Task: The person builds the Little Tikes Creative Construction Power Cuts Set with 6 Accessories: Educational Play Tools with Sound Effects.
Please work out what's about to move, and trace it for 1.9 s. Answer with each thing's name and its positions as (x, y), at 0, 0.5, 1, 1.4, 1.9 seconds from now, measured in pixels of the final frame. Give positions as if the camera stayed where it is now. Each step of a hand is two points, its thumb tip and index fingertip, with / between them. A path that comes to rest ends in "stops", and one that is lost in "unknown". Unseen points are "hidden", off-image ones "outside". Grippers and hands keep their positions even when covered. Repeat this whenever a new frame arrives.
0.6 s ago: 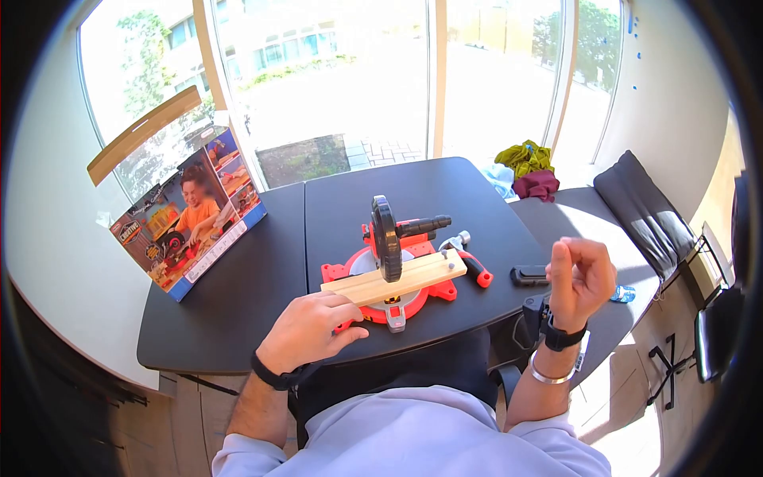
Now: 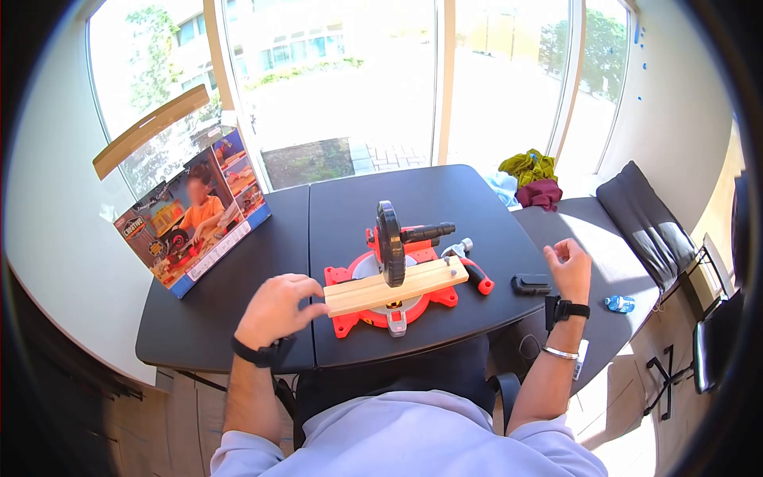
left hand: (327, 304)/(317, 295) (286, 292)/(274, 282) (297, 302)/(284, 290) stops
right hand: (550, 245)/(557, 249) (528, 274)/(539, 266) (521, 282)/(532, 269) stops

